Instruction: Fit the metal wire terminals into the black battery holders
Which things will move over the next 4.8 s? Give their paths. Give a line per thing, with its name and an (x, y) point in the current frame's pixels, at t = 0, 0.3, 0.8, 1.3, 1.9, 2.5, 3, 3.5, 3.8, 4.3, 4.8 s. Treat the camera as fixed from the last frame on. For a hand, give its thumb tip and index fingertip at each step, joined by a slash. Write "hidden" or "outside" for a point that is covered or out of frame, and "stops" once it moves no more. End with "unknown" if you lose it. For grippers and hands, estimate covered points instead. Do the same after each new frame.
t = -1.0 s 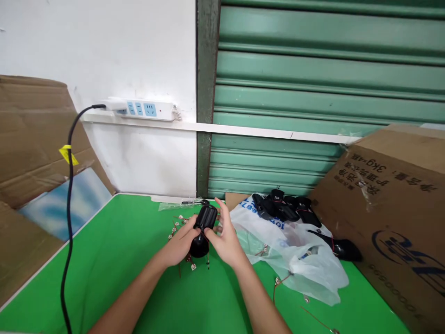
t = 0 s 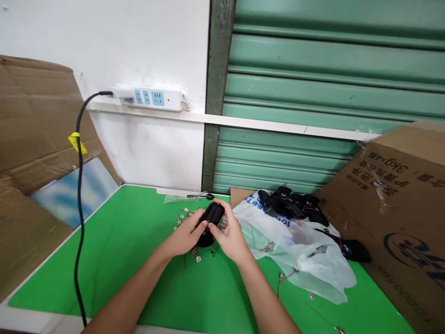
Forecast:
right hand: (210, 224)/(212, 201) (212, 224)/(213, 199) (215, 218)/(213, 217) (210, 221)/(206, 221) (212, 220)/(209, 223) (212, 218)/(208, 220) (211, 219)/(208, 222) (214, 216)/(214, 206) (211, 221)/(215, 195) (210, 223)/(213, 199) (211, 224)/(213, 200)

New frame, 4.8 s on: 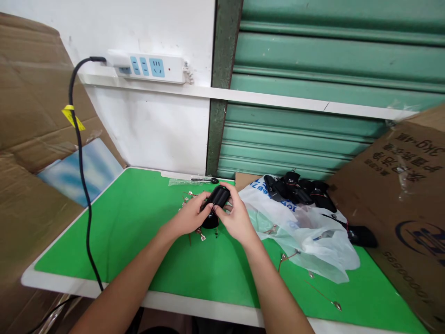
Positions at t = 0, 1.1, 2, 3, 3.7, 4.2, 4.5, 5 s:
left hand: (214, 203)/(218, 200) (207, 206)/(210, 208) (211, 204)/(218, 187) (210, 205)/(218, 190) stops
right hand: (217, 207)/(218, 183) (214, 205)/(211, 208) (215, 204)/(211, 204) (220, 203)/(227, 178) (216, 208)/(217, 182) stops

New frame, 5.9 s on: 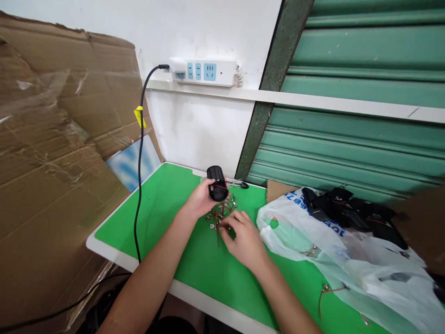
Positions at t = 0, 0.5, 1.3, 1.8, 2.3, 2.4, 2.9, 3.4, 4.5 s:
black battery holder: (217, 184) (218, 185) (231, 205) (232, 205) (239, 211) stops
red wire with metal terminals: hidden (224, 217) (251, 204) (255, 202) (248, 207) (248, 208) (245, 210) (245, 219) (242, 218)
left hand: (216, 181)/(223, 176) (217, 179)/(225, 174) (233, 195)/(246, 201) (234, 191)/(250, 194) (238, 202)/(245, 208) (238, 203)/(244, 208) (239, 206)/(240, 207) (244, 212)/(248, 199) (244, 211)/(244, 202)
right hand: (224, 227)/(221, 227) (229, 221)/(226, 223) (259, 208)/(253, 207) (259, 201)/(256, 203) (251, 207)/(247, 211) (251, 207)/(246, 212) (248, 209)/(243, 213) (249, 213)/(252, 194) (241, 215)/(249, 195)

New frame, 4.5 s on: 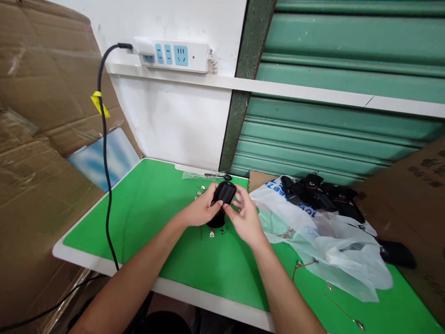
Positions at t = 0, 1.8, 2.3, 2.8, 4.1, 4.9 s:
black battery holder: hidden (332, 197) (312, 191) hidden (294, 202) hidden
white plastic bag: (321, 237) (313, 227) (310, 236) (314, 250) (307, 254) (307, 251)
pile of black battery holders: (318, 194) (311, 194) (292, 196) (272, 196) (260, 196) (260, 200)
right hand: (222, 204)/(230, 185) (339, 187)/(358, 191) (315, 199)/(312, 188) unknown

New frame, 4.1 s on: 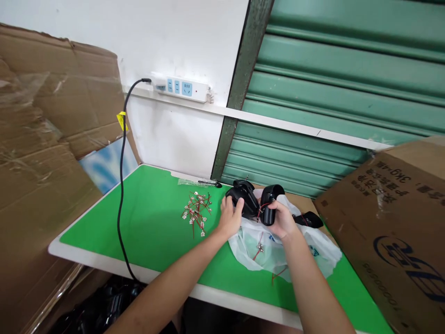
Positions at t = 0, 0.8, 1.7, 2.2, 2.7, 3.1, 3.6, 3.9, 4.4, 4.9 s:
black battery holder: hidden hidden (256, 194) (267, 199) (215, 190) (219, 197) stops
pile of black battery holders: (243, 199) (244, 201) (252, 203) stops
left hand: (239, 198)/(237, 198) (230, 193)/(229, 200) (217, 181)/(222, 191) (214, 185)/(218, 195) (213, 182)/(223, 185) (216, 200)/(223, 188) (212, 197)/(220, 189) stops
right hand: (267, 206)/(262, 202) (262, 204)/(265, 201) (259, 192)/(260, 190) (275, 194)/(277, 193) (228, 185)/(232, 184) (228, 189)/(230, 191) (223, 195)/(217, 192) (220, 198)/(216, 195) (220, 198)/(218, 189) (220, 198)/(218, 193)

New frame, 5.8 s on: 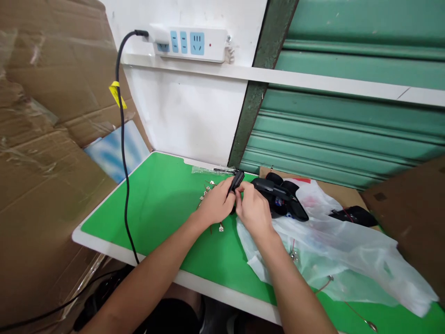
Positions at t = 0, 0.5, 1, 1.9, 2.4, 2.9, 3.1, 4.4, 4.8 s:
black battery holder: (236, 189) (236, 188) (240, 195) (241, 194) (205, 168) (202, 165) (206, 169) (220, 188) (221, 189)
red wire with metal terminals: hidden hidden hidden hidden (222, 221) (215, 213) (214, 208) (242, 189) (245, 189)
left hand: (232, 191)/(241, 179) (232, 189)/(240, 180) (238, 191)/(241, 191) (237, 191)/(244, 188) (205, 165)/(207, 161) (202, 165)/(204, 160) (203, 163)/(212, 162) (223, 181)/(232, 187) (224, 181)/(236, 186)
right hand: (239, 191)/(235, 189) (248, 187)/(254, 171) (242, 196)/(246, 170) (239, 195)/(245, 173) (228, 200)/(224, 196) (217, 220)/(215, 223) (217, 219)/(215, 218) (247, 193)/(242, 196) (248, 192)/(246, 195)

